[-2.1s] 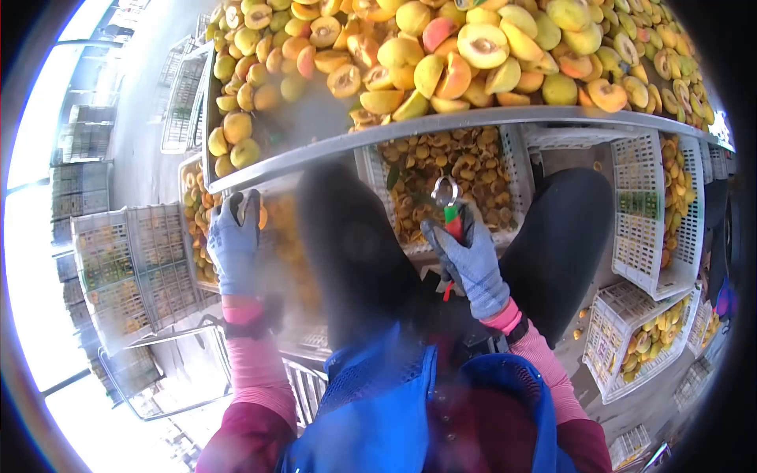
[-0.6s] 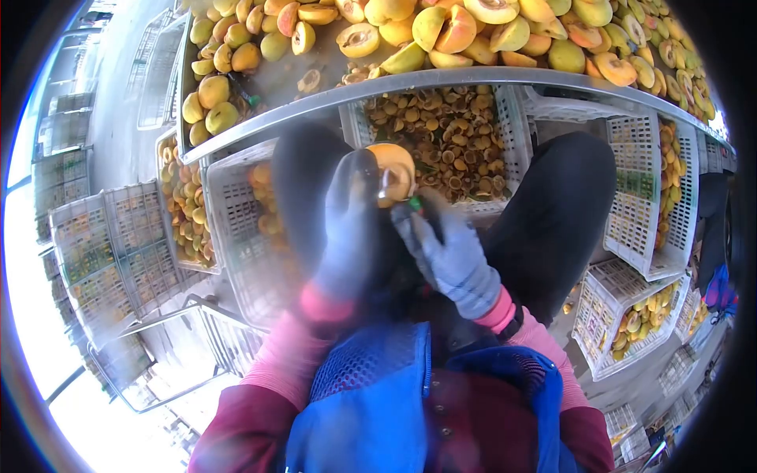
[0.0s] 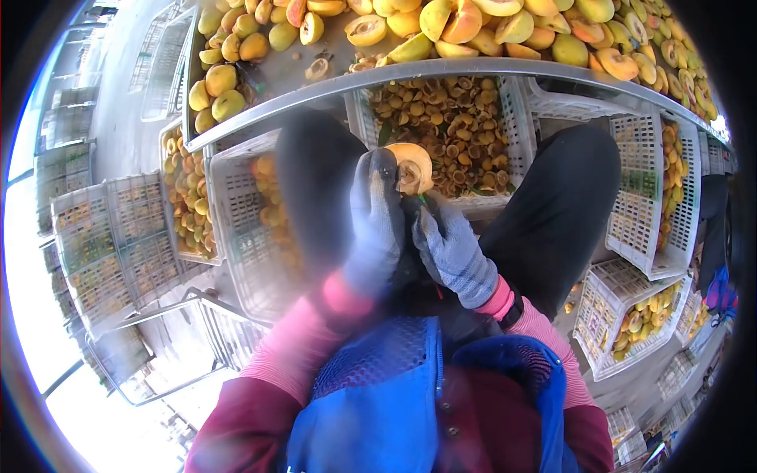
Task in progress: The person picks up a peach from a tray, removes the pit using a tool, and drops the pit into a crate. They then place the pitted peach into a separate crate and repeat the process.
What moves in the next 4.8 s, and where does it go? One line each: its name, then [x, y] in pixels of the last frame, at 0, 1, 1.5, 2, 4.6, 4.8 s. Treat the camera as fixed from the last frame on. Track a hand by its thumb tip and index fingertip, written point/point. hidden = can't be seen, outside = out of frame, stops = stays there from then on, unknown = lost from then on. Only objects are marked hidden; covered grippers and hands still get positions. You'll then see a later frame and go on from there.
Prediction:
pitting tool with red and green handle: [422, 200] [448, 209] [440, 182] [442, 145] [438, 184] [437, 188]
yellow peach half: [365, 31] [365, 31] [365, 31] [391, 82] hidden hidden
left hand: [381, 158]/[397, 153] [375, 145]/[411, 151] [298, 63]/[274, 62] [396, 82]/[393, 54] outside [311, 27]/[297, 10]
right hand: [415, 214]/[416, 191] [458, 192]/[452, 234] [449, 171]/[436, 188] [448, 153]/[430, 156] [441, 157]/[435, 186] [441, 158]/[436, 190]

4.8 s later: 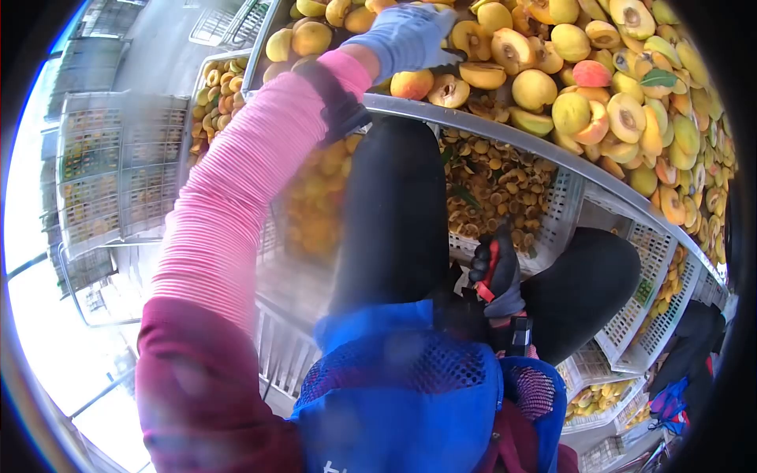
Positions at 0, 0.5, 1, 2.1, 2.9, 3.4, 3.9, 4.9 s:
pitting tool with red and green handle: [493, 248] [486, 325] [513, 266] [503, 298] [514, 276] [512, 248] [510, 236] [511, 289]
yellow peach half: hidden [515, 268] [495, 256] [513, 265] hidden hidden hidden hidden
orange-yellow peach half: [412, 84] [412, 84] [412, 84] [412, 84] [412, 84] [424, 77] [513, 206] [518, 247]
left hand: [458, 45]/[447, 16] [507, 270]/[519, 223] [488, 250]/[498, 225] [507, 255]/[512, 248] [317, 146]/[308, 132] [426, 85]/[415, 58] [514, 215]/[517, 184] [527, 240]/[531, 222]
right hand: [508, 224]/[491, 249] [528, 263]/[500, 243] [490, 284]/[502, 262] [513, 283]/[504, 322] [522, 261]/[512, 291] [522, 240]/[502, 256] [501, 251]/[494, 229] [524, 278]/[499, 305]

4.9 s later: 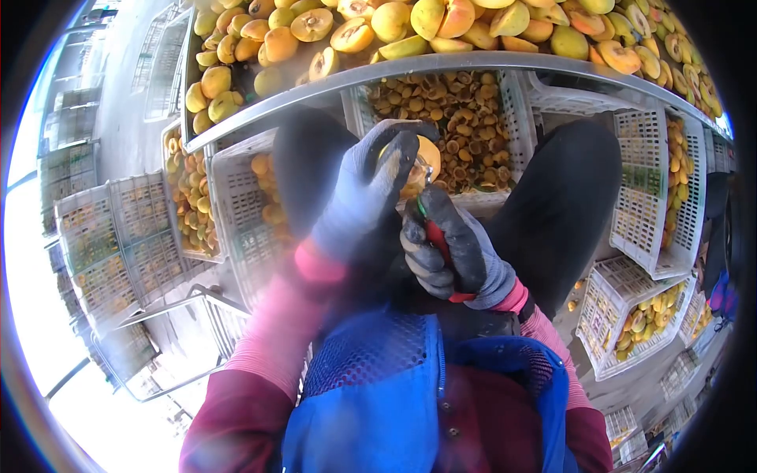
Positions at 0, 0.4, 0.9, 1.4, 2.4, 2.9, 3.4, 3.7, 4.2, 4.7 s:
pitting tool with red and green handle: [422, 208] [433, 212] [449, 199] [430, 183] [410, 180] [425, 193] [417, 194] [424, 195] [427, 196] [428, 233]
orange-yellow peach half: [419, 163] [432, 174] [391, 173] hidden hidden hidden hidden hidden hidden hidden
pale yellow peach half: [324, 64] [324, 64] [324, 64] [324, 64] [395, 146] [412, 160] [410, 167] [411, 163] [420, 168] [419, 176]
left hand: [411, 149]/[419, 132] [416, 152]/[436, 150] [400, 179]/[373, 148] [275, 88]/[257, 85] [365, 125]/[386, 119] [374, 140]/[394, 133] [383, 147]/[398, 139] [375, 142]/[392, 130] [393, 148]/[408, 138] [419, 158]/[434, 152]
right hand: [433, 191]/[415, 230] [446, 194]/[447, 235] [457, 185]/[459, 228] [442, 171]/[428, 194] [398, 196]/[401, 173] [413, 209]/[412, 179] [414, 212]/[406, 196] [415, 213]/[414, 179] [423, 214]/[412, 189] [433, 196]/[415, 241]

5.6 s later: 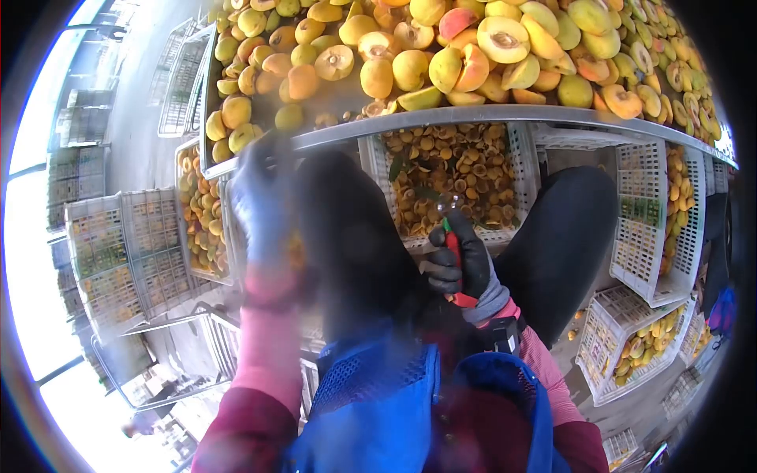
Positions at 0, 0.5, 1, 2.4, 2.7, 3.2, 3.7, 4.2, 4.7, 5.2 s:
pitting tool with red and green handle: [448, 227] [460, 208] [457, 204] [437, 265] [443, 270] [435, 266] [450, 247] [453, 229] [462, 209] [460, 211]
yellow peach half: [376, 77] [390, 124] [416, 192] [436, 221] [438, 228] [436, 226] [364, 211] hidden hidden hidden
yellow peach half: [335, 63] [335, 63] [335, 63] [335, 63] [335, 63] [335, 63] [335, 63] [337, 58] [422, 163] [411, 202]
left hand: [295, 144]/[274, 135] [382, 107]/[392, 87] [418, 189]/[412, 173] [429, 203]/[439, 198] [439, 227]/[442, 205] [417, 210]/[432, 211] [361, 208]/[339, 184] [345, 59]/[320, 45] [399, 189]/[444, 142] [386, 189]/[411, 186]
right hand: [459, 215]/[445, 241] [463, 201]/[443, 216] [436, 216]/[440, 210] [437, 256]/[422, 271] [452, 252]/[443, 289] [446, 251]/[441, 289] [458, 233]/[447, 258] [460, 215]/[444, 238] [476, 204]/[444, 222] [439, 224]/[452, 195]

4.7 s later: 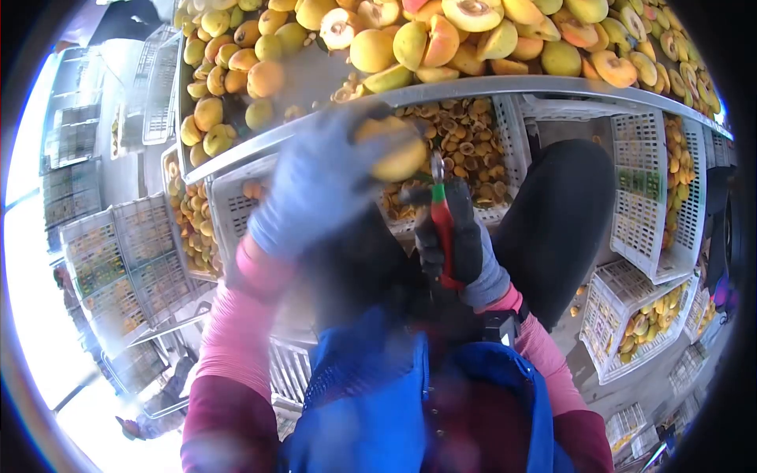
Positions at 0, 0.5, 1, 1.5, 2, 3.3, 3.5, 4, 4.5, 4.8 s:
pitting tool with red and green handle: [439, 195] [434, 198] [405, 236] [409, 225] [414, 261] [431, 193] [422, 162] [414, 194] [398, 233] [403, 240]
yellow peach half: [392, 149] [379, 195] [389, 201] [414, 200] [413, 216] hidden hidden hidden hidden hidden
orange peach half: [266, 78] [266, 78] [266, 78] [266, 78] [266, 78] [313, 103] [372, 163] [371, 193] [383, 206] [397, 205]
left hand: [366, 180]/[407, 125] [344, 185]/[377, 177] [351, 206]/[375, 193] [389, 196]/[403, 182] [403, 219]/[415, 196] [300, 114]/[301, 88] [334, 145]/[351, 138] [326, 185]/[368, 165] [349, 199]/[369, 192] [367, 201]/[373, 185]
right hand: [453, 189]/[421, 210] [412, 215]/[424, 181] [399, 253]/[403, 228] [411, 253]/[405, 239] [427, 238]/[415, 281] [422, 194]/[416, 193] [400, 179]/[402, 148] [395, 214]/[402, 194] [393, 248]/[393, 222] [398, 254]/[388, 249]

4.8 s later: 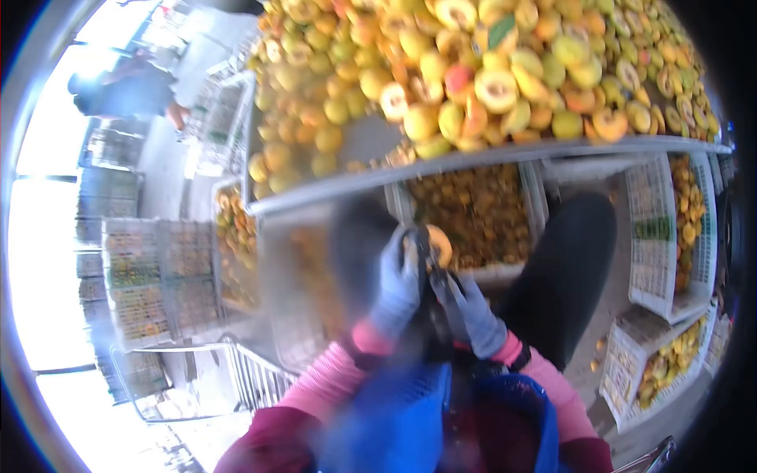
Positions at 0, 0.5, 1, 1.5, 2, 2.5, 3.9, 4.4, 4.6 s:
pitting tool with red and green handle: [440, 272] [451, 297] [457, 268] [457, 254] [435, 236] [440, 254] [439, 265] [465, 247] [459, 254]
orange peach half: [436, 246] [443, 255] [400, 245] hidden hidden hidden hidden hidden hidden
yellow-green peach half: [324, 164] [324, 164] [324, 164] [324, 164] [394, 190] [427, 226] [440, 248] [419, 252] [420, 248]
left hand: [414, 240]/[419, 228] [433, 245]/[443, 243] [386, 239]/[383, 225] [311, 180]/[294, 177] [377, 192]/[384, 171] [400, 211]/[420, 199] [424, 238]/[433, 223] [408, 242]/[414, 227] [429, 242]/[431, 230]
right hand: [436, 282]/[427, 280] [452, 268]/[453, 304] [465, 253]/[459, 275] [466, 242]/[451, 263] [441, 230]/[428, 243] [435, 269]/[432, 244] [443, 281]/[443, 263] [442, 261]/[448, 243] [443, 265]/[451, 246]

